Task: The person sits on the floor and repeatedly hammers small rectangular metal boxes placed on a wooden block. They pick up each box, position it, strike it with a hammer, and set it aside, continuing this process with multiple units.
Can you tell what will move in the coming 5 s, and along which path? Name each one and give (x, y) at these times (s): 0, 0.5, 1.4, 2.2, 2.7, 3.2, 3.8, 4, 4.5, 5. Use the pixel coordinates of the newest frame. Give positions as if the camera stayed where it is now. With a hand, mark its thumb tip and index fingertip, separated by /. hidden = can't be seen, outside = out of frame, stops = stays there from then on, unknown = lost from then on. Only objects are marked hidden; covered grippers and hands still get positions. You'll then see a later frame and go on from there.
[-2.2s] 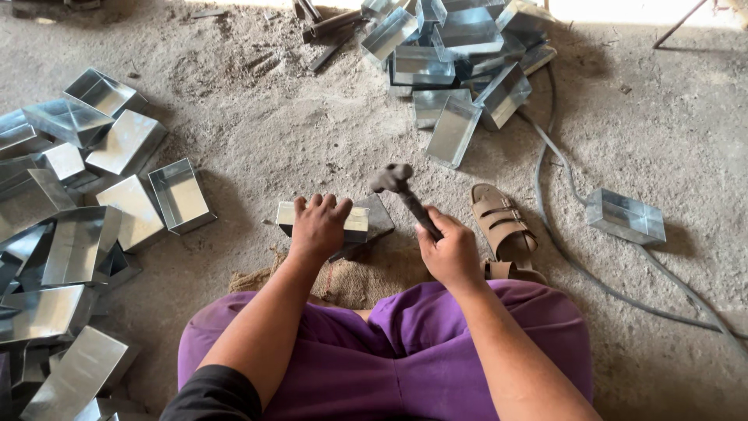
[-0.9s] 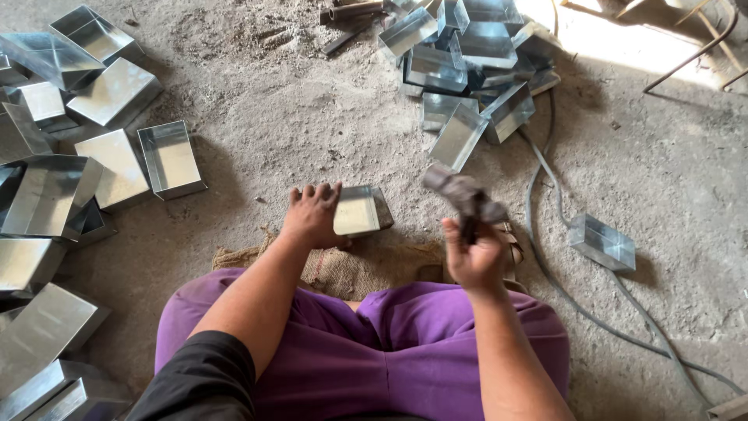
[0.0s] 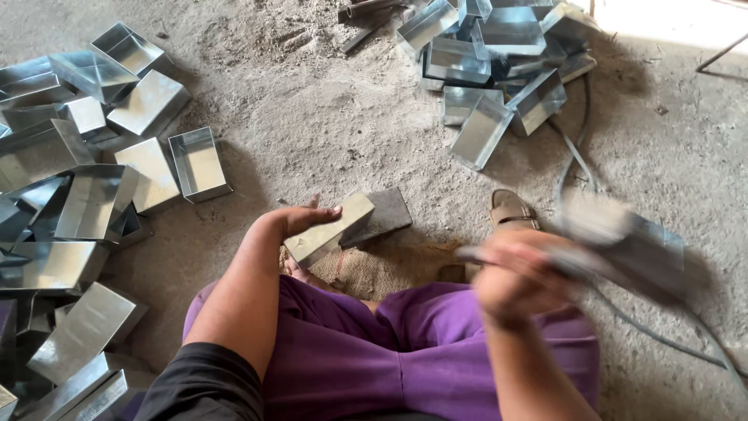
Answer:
ball-peen hammer: (573, 257) (456, 195) (435, 206) (462, 199) (449, 204) (449, 212) (374, 230) (372, 236) (380, 233) (418, 229)
rectangular sheet-metal box: (330, 229) (341, 206) (357, 183) (353, 212) (351, 213) (346, 202) (340, 201) (336, 201) (336, 200) (345, 204)
left hand: (336, 211)/(308, 195) (351, 233)/(325, 162) (366, 222)/(334, 157) (363, 245)/(346, 178) (351, 228)/(352, 180) (322, 199)/(324, 193) (318, 199)/(313, 192) (315, 196)/(310, 191) (315, 193)/(311, 195) (326, 189)/(320, 197)
right hand: (524, 254)/(523, 243) (447, 209)/(449, 211) (430, 233)/(435, 217) (457, 216)/(451, 214) (447, 220)/(452, 209) (449, 234)/(457, 218) (384, 250)/(390, 231) (381, 248)/(386, 232) (387, 247)/(395, 233) (421, 251)/(425, 244)

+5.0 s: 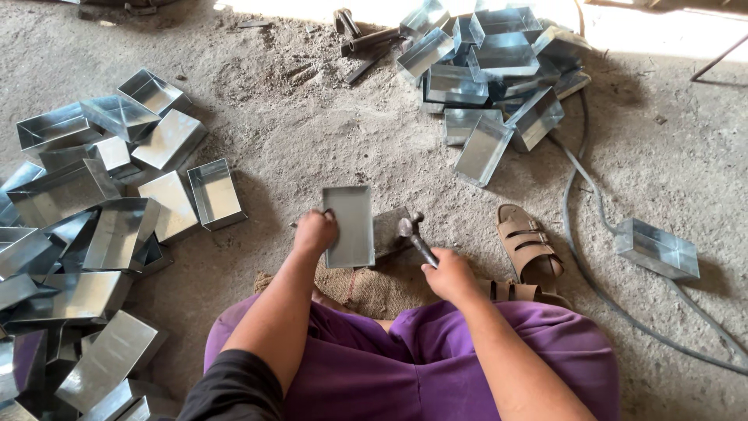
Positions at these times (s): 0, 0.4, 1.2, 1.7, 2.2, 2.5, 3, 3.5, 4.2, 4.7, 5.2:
ball-peen hammer: (421, 246) (478, 194) (414, 222) (418, 222) (436, 224) (405, 238) (404, 221) (409, 223) (459, 220) (408, 227) (424, 220)
rectangular sheet-metal box: (348, 226) (384, 216) (339, 223) (338, 225) (354, 231) (356, 232) (354, 235) (349, 231) (343, 247) (334, 245) (346, 228)
left hand: (330, 212)/(324, 220) (358, 214)/(354, 194) (350, 222)/(359, 211) (350, 222)/(357, 210) (368, 255)/(349, 202) (357, 268)/(354, 202) (357, 270)/(351, 206) (349, 266)/(343, 202) (349, 257)/(328, 210) (336, 234)/(315, 216) (351, 263)/(342, 199)
right hand: (425, 267)/(429, 260) (471, 230)/(472, 225) (425, 237)/(428, 226) (422, 242)/(426, 226) (434, 242)/(438, 226) (416, 247)/(417, 232) (409, 233)/(412, 219) (415, 235)/(416, 224) (455, 240)/(454, 229) (410, 239)/(417, 231) (422, 236)/(425, 238)

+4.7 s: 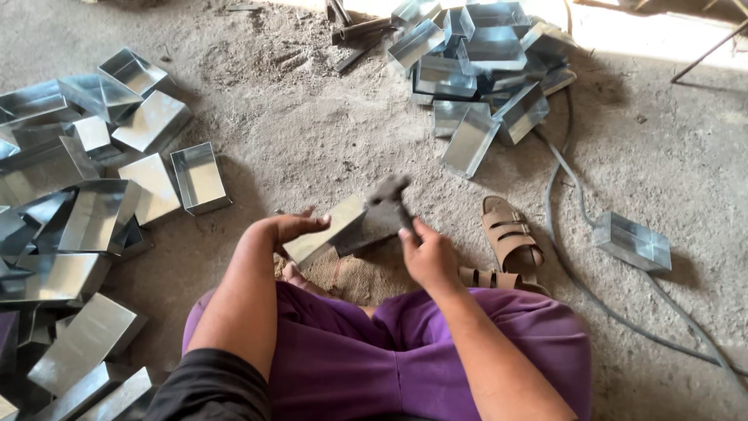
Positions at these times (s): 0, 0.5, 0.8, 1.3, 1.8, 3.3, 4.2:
ball-peen hammer: (402, 215) (418, 208) (399, 226) (417, 238) (424, 220) (435, 200) (395, 226)
rectangular sheet-metal box: (327, 232) (340, 215) (339, 213) (342, 200) (366, 201) (356, 219) (342, 207)
left hand: (329, 220)/(309, 203) (343, 249)/(337, 186) (343, 249)/(336, 185) (337, 216)/(345, 171) (378, 239)/(349, 175) (342, 231)/(340, 185) (321, 201)/(317, 199)
right hand: (404, 226)/(411, 219) (416, 224)/(418, 226) (405, 235)/(409, 224) (411, 246)/(416, 250) (425, 236)/(430, 222) (431, 222)/(438, 204) (407, 245)/(406, 228)

